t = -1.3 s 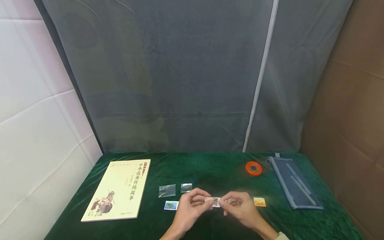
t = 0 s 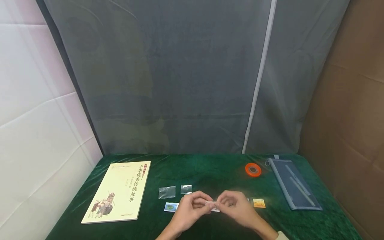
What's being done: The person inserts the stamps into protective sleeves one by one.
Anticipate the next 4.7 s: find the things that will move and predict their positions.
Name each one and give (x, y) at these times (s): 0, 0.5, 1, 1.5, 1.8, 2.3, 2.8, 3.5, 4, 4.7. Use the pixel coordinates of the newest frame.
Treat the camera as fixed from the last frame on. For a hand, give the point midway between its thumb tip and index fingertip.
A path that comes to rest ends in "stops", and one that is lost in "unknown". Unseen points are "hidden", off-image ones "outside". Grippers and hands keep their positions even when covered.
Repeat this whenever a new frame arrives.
white stamp with orange picture: hidden hidden hidden hidden hidden (193, 205) (190, 205) (190, 200) (200, 199) (221, 195)
small clear plastic sleeve: (186, 189) (186, 189) (186, 189) (186, 189) (186, 189) (187, 189) (188, 189) (188, 189) (190, 188) (209, 195)
left hand: (205, 202) (199, 199) (198, 200) (198, 199) (198, 198) (192, 192) (179, 184) (179, 188) (186, 187) (204, 195)
right hand: (208, 202) (202, 199) (201, 201) (203, 200) (203, 199) (203, 196) (183, 201) (182, 199) (190, 195) (212, 192)

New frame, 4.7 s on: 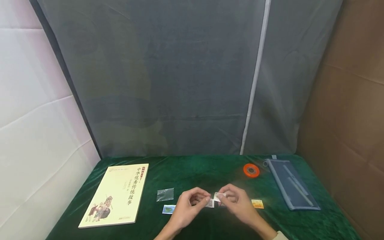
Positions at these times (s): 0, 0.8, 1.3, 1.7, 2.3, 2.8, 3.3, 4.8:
white stamp with orange picture: (219, 197) (220, 196) (220, 196) (219, 196) (217, 200) (217, 201) (216, 203) (211, 205)
right hand: (210, 194) (213, 196) (213, 196) (213, 197) (211, 202) stops

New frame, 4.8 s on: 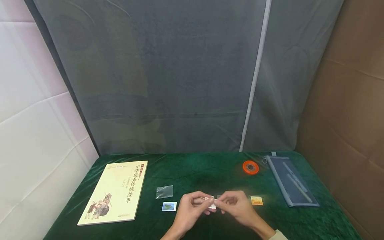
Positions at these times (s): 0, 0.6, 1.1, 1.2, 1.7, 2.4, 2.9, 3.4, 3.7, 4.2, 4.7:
white stamp with orange picture: (211, 202) (210, 203) (210, 201) (210, 201) (205, 196) (190, 195) (187, 199) (189, 199) (187, 199) hidden hidden
small clear plastic sleeve: (209, 201) (208, 202) (208, 200) (209, 200) (205, 196) (189, 195) (187, 199) (188, 199) (186, 199) hidden hidden
left hand: (205, 198) (205, 198) (204, 198) (204, 198) (199, 195) (180, 191) (178, 195) (177, 195) (173, 189) (161, 184) (160, 187)
right hand: (208, 202) (208, 202) (208, 202) (207, 201) (199, 194) (182, 191) (180, 195) (181, 195) (178, 195) (164, 206) (163, 206)

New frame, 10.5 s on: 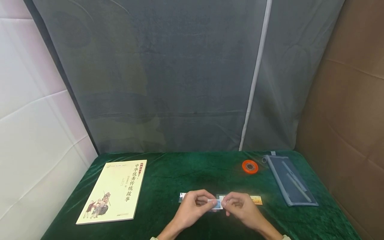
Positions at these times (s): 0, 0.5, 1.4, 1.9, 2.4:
right hand: (215, 203) (214, 204) (214, 203) (214, 204) (205, 196)

